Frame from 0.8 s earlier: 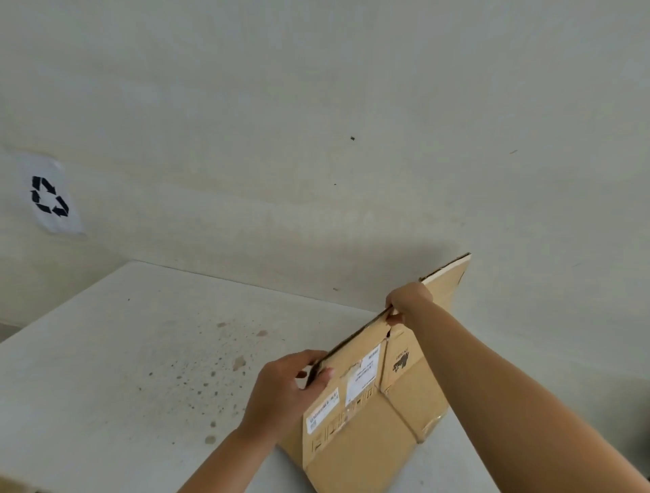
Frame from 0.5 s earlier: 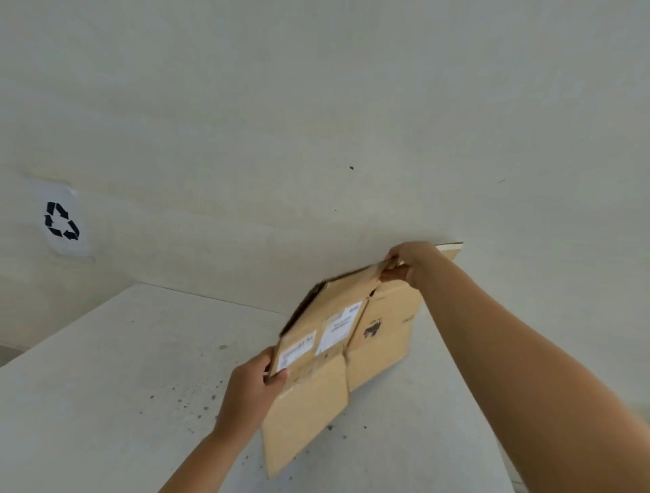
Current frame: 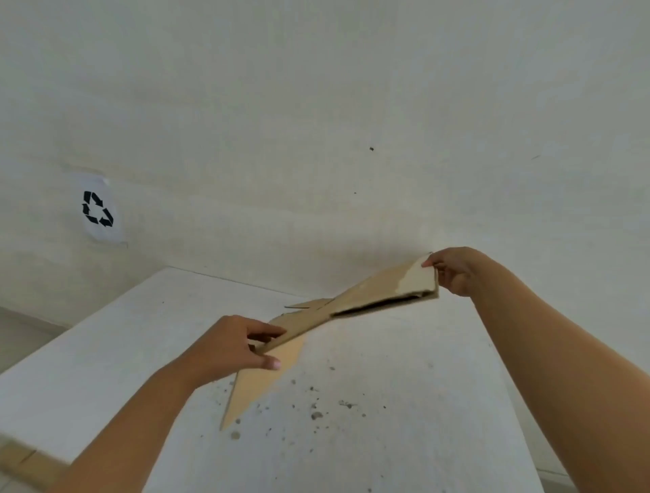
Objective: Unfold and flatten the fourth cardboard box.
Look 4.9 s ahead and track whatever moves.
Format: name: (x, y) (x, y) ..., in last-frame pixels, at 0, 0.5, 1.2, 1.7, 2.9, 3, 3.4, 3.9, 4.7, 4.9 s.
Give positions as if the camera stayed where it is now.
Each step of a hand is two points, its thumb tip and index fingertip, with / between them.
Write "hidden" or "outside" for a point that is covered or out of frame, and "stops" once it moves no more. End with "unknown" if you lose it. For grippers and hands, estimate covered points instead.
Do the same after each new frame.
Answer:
flattened brown PICO cardboard box: (327, 313) (395, 377) (404, 407) (403, 407) (392, 434) (381, 432) (309, 384) (274, 273) (197, 218) (146, 211)
left hand: (283, 372)/(288, 334) (374, 488)/(388, 437) (391, 434)/(394, 412) (375, 356)/(364, 339) (342, 393)/(330, 353) (327, 386)/(322, 348) (252, 342)/(256, 303) (219, 246)/(215, 212) (151, 196)/(145, 162) (102, 185)/(96, 151)
right hand: (426, 270)/(424, 267) (502, 394)/(490, 383) (451, 412)/(478, 402) (441, 377)/(451, 362) (466, 435)/(464, 398) (457, 429)/(457, 393) (391, 380)/(397, 346) (349, 266)/(354, 236) (265, 217)/(271, 191) (214, 210)/(221, 185)

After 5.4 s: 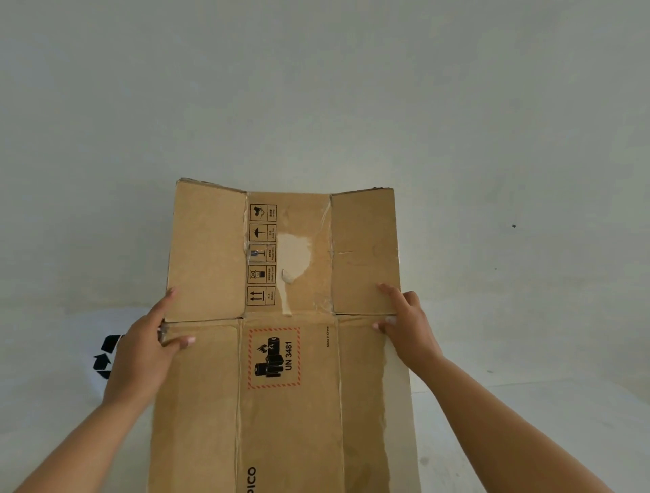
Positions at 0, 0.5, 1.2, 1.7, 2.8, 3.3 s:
flattened brown PICO cardboard box: (288, 356) (147, 391) outside outside outside outside
left hand: (195, 336)/(176, 287) (48, 359)/(32, 304) outside outside outside outside
right hand: (378, 319)/(379, 284) (259, 354)/(267, 313) (123, 460)/(140, 417) outside outside outside

